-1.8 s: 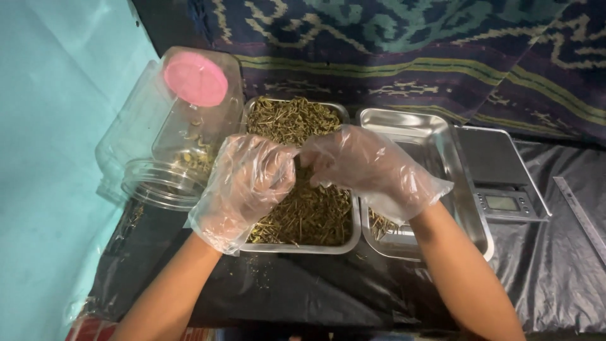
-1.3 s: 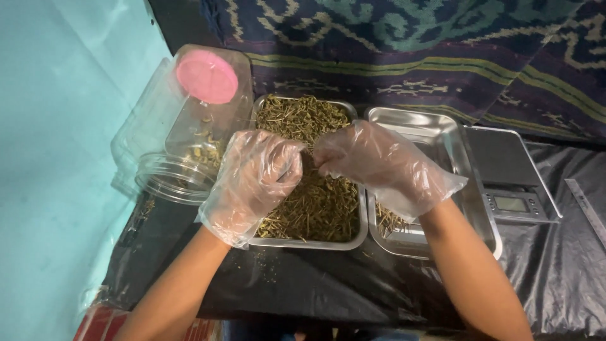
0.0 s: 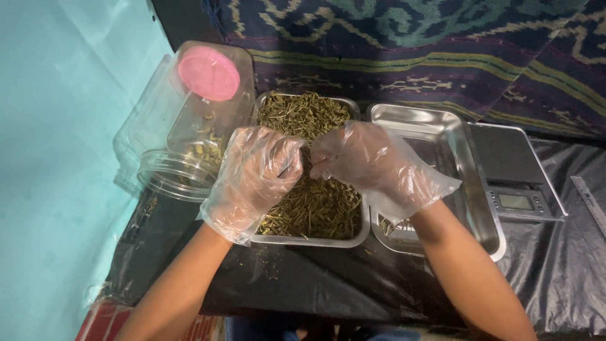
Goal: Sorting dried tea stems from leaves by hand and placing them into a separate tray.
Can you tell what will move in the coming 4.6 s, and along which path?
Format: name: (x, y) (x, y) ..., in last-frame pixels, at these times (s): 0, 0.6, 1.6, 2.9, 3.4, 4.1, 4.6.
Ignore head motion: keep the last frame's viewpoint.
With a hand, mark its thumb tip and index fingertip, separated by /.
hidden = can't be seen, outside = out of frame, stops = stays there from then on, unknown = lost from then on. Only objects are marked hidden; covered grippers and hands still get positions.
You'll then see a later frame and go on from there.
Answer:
pinch of dried tea stems: hidden (353, 148) (354, 156) (359, 148) (345, 149) (328, 153) hidden
left hand: (311, 161)/(291, 147) (305, 156)/(295, 144) (287, 154)/(298, 145) (293, 152)/(300, 142) (288, 152)/(293, 147) (305, 157)/(291, 130) (304, 158)/(286, 152)
right hand: (312, 165)/(312, 160) (350, 147)/(346, 147) (349, 161)/(336, 148) (485, 190)/(377, 149) (339, 142)/(346, 153) (327, 159)/(318, 150) (321, 152)/(311, 143)

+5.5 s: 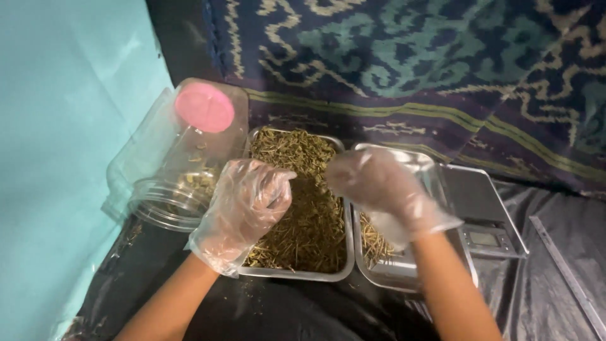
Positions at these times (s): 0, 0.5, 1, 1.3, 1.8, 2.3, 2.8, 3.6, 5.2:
pinch of dried tea stems: hidden (307, 173) (380, 198) hidden hidden hidden hidden hidden hidden
left hand: (287, 188)/(289, 180) (287, 188)/(276, 195) (288, 185)/(278, 192) (292, 187)/(279, 187) (292, 188)/(274, 193) (300, 192)/(282, 185) (310, 198)/(292, 180) (176, 232)/(171, 233) (312, 180)/(309, 167)
right hand: (330, 183)/(325, 178) (313, 179)/(313, 179) (376, 199)/(373, 198) (370, 198)/(370, 190) (344, 162)/(338, 153) (321, 178)/(315, 167) (329, 171)/(324, 165) (397, 153)/(385, 146) (342, 167)/(334, 164)

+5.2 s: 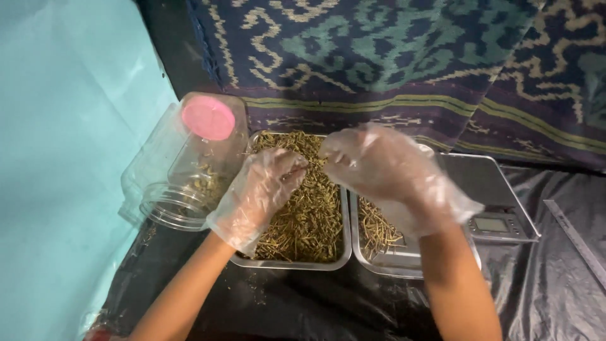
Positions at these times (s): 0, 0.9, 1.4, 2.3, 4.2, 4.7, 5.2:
left hand: (306, 178)/(302, 166) (250, 233)/(255, 220) (190, 221)/(188, 210) (172, 208)/(176, 203) (246, 258)/(238, 225) (300, 163)/(299, 152) (281, 178)/(287, 167)
right hand: (326, 162)/(321, 160) (315, 166)/(324, 183) (339, 160)/(349, 180) (370, 179)/(342, 160) (342, 214)/(309, 196) (383, 157)/(391, 180) (336, 172)/(328, 172)

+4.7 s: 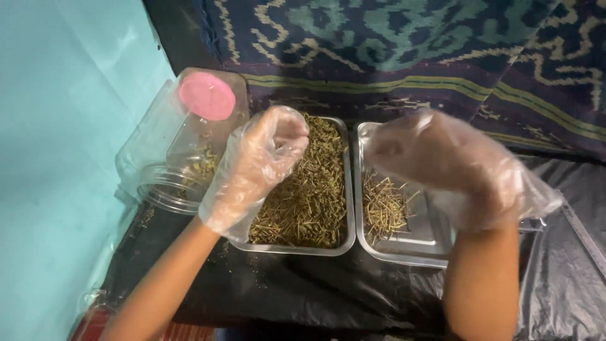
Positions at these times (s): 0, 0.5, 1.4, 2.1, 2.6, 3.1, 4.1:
thin dried tea stem: hidden hidden (283, 205) (365, 169) hidden hidden hidden
left hand: (306, 145)/(305, 133) (284, 161)/(291, 149) (275, 152)/(281, 150) (282, 166)/(291, 152) (280, 164)/(287, 152) (276, 156)/(280, 159) (285, 161)/(285, 158)
right hand: (393, 140)/(400, 165) (342, 156)/(333, 156) (275, 214)/(282, 205) (368, 154)/(366, 152) (321, 184)/(312, 164) (300, 178)/(286, 161) (319, 193)/(325, 191)

